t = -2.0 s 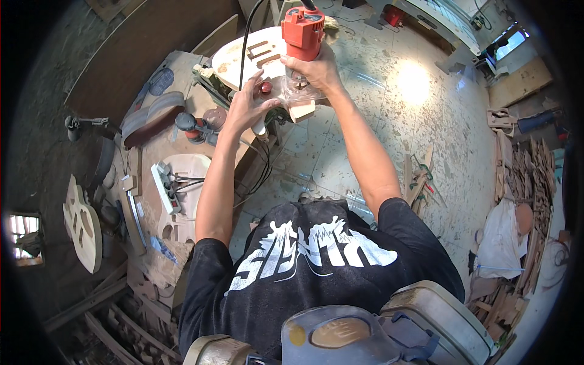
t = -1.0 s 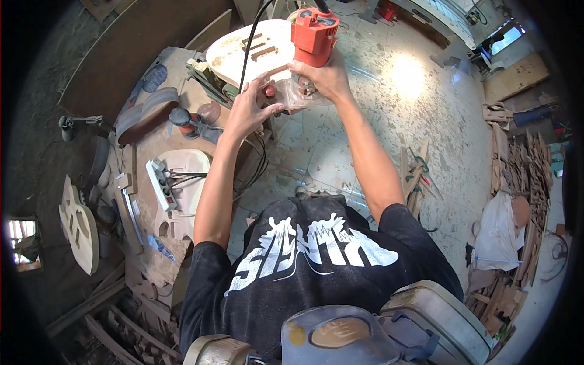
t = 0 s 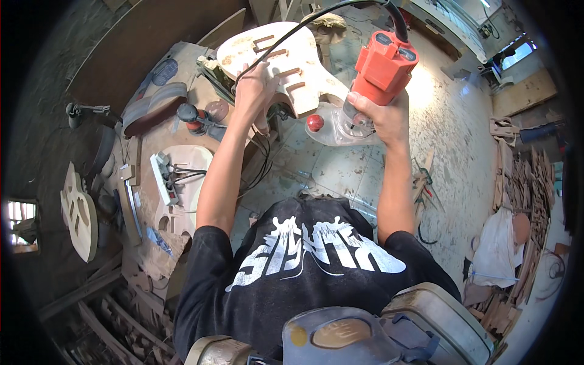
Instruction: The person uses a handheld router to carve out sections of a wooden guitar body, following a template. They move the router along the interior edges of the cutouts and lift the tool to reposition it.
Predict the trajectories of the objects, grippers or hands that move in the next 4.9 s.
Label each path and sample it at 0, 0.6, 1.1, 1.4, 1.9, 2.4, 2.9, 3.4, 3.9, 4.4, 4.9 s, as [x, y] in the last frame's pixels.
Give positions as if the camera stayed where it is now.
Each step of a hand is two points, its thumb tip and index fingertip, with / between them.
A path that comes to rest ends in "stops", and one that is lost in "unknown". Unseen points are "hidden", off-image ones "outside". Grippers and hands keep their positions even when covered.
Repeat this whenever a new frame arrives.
red handheld router with clear base: [376, 86] [386, 91] [392, 93] [387, 94] [370, 92] [313, 102] [310, 138] [400, 141] [423, 144] [436, 142] [449, 169]
pale wooden guitar body with cutouts: [277, 64] [277, 64] [277, 64] [277, 64] [277, 64] [277, 64] [277, 64] [274, 65] [267, 70] [267, 81] [275, 75]
left hand: [275, 76]/[267, 63] [297, 76]/[298, 67] [295, 75]/[293, 71] [265, 63]/[258, 59] [266, 105]/[271, 102] [262, 119]/[256, 109] [257, 143]/[247, 145] [253, 103]/[233, 102] [254, 114]/[235, 105] [217, 101]/[220, 76] [216, 80]/[228, 60]
right hand: [349, 95]/[357, 86] [361, 106]/[368, 90] [364, 106]/[373, 89] [362, 108]/[371, 91] [342, 114]/[353, 89] [298, 128]/[309, 83] [310, 153]/[317, 113] [388, 151]/[403, 120] [407, 153]/[426, 130] [419, 147]/[438, 129] [430, 166]/[454, 154]

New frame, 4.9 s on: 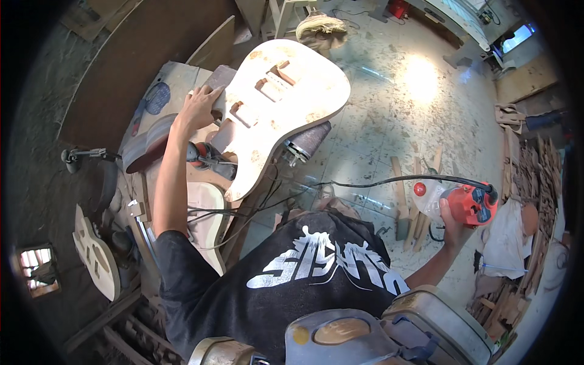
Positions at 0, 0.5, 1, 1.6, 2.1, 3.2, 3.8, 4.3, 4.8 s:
red handheld router with clear base: [461, 204] [451, 147] [439, 90] [437, 36] [316, 4] [261, 23] [250, 45] [245, 51] [250, 46]
left hand: [212, 115]/[221, 90] [277, 147]/[265, 109] [251, 161]/[247, 121] [320, 146]/[321, 118] [202, 153]/[216, 160] [283, 88]/[274, 94] [273, 104]/[243, 85] [276, 106]/[248, 94] [276, 101]/[248, 90]
right hand: [442, 201]/[467, 187] [433, 150]/[449, 129] [425, 99]/[432, 76] [420, 43]/[420, 5] [294, 19]/[294, 3] [241, 41]/[237, 10] [236, 64]/[238, 31] [232, 67]/[235, 27] [233, 53]/[246, 15]

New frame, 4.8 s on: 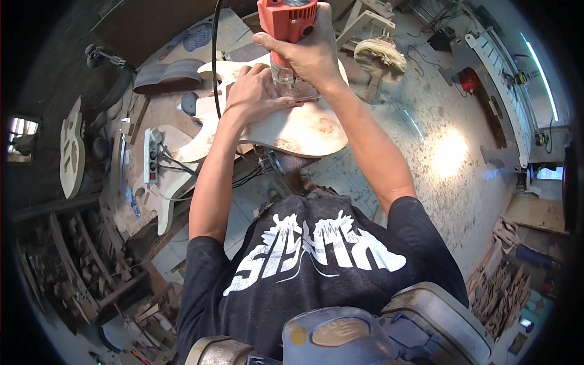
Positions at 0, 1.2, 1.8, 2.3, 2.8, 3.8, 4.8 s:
left hand: [289, 103]/[270, 78] [286, 103]/[273, 79] [299, 107]/[270, 56] [302, 95]/[265, 56] [291, 99]/[273, 58] [281, 95]/[277, 73] [288, 29]/outside
right hand: [262, 39]/[297, 6] [270, 50]/[277, 32] [267, 48]/[277, 33] [267, 50]/[277, 31] [266, 57]/[278, 33] [277, 55]/[288, 29] [279, 47]/[288, 21]

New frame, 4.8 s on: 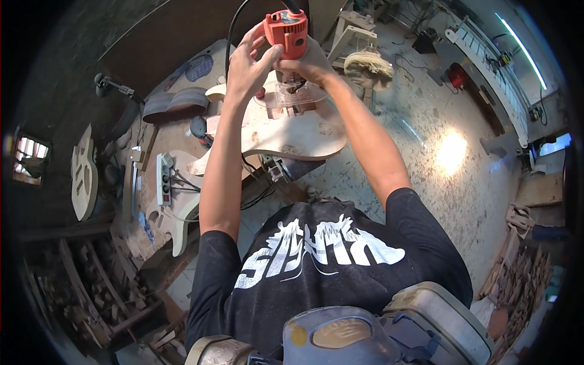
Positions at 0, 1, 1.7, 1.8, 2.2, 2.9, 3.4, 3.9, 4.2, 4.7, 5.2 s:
left hand: [282, 48]/[265, 23] [278, 13]/[272, 14] [266, 95]/[262, 86] [267, 95]/[261, 86] [266, 96]/[261, 87] [261, 93]/[256, 87] [258, 95]/[252, 89] [262, 94]/[256, 88] stops

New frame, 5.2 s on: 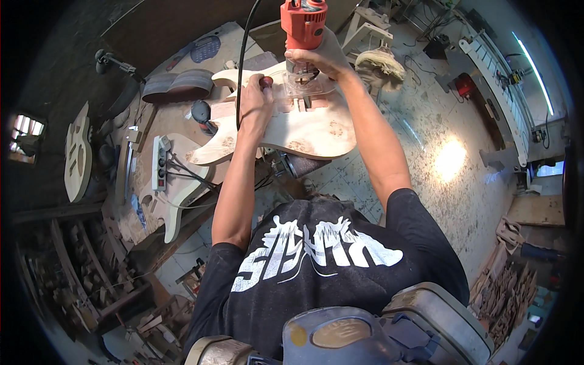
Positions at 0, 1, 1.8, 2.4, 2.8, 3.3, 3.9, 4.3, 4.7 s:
red handheld router with clear base: [302, 41] [297, 43] [301, 50] [304, 55] [308, 57] [310, 61] [312, 66] [316, 68] [322, 70]
right hand: [289, 53]/[292, 36] [282, 56]/[288, 39] [284, 62]/[290, 45] [286, 68]/[293, 52] [288, 72]/[296, 56] [291, 76]/[297, 61] [293, 82]/[298, 65] [295, 84]/[300, 66] [302, 85]/[307, 66]

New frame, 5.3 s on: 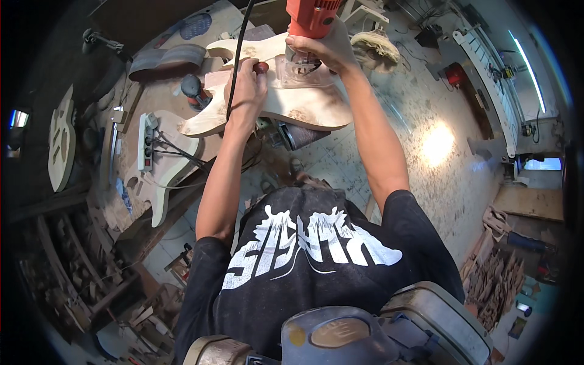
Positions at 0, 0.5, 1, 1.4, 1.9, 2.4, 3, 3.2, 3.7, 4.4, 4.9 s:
red handheld router with clear base: [309, 29] [308, 21] [307, 16] [305, 15] [304, 16] [308, 21] [313, 29] [314, 31] [317, 31] [314, 25] [313, 27]
left hand: [261, 70]/[257, 63] [263, 63]/[258, 54] [263, 58]/[259, 51] [264, 59]/[257, 48] [263, 60]/[256, 49] [263, 65]/[257, 54] [266, 74]/[256, 60] [267, 78]/[258, 63] [267, 76]/[259, 61] [266, 63]/[261, 53] [264, 67]/[260, 56]
right hand: [290, 41]/[296, 26] [293, 28]/[300, 10] [289, 22]/[298, 1] [287, 21]/outside [286, 23]/[294, 0] [287, 30]/[293, 16] [292, 37]/[296, 22] [293, 41]/[297, 25] [294, 39]/[298, 24] [291, 34]/[300, 17] [291, 36]/[300, 19]

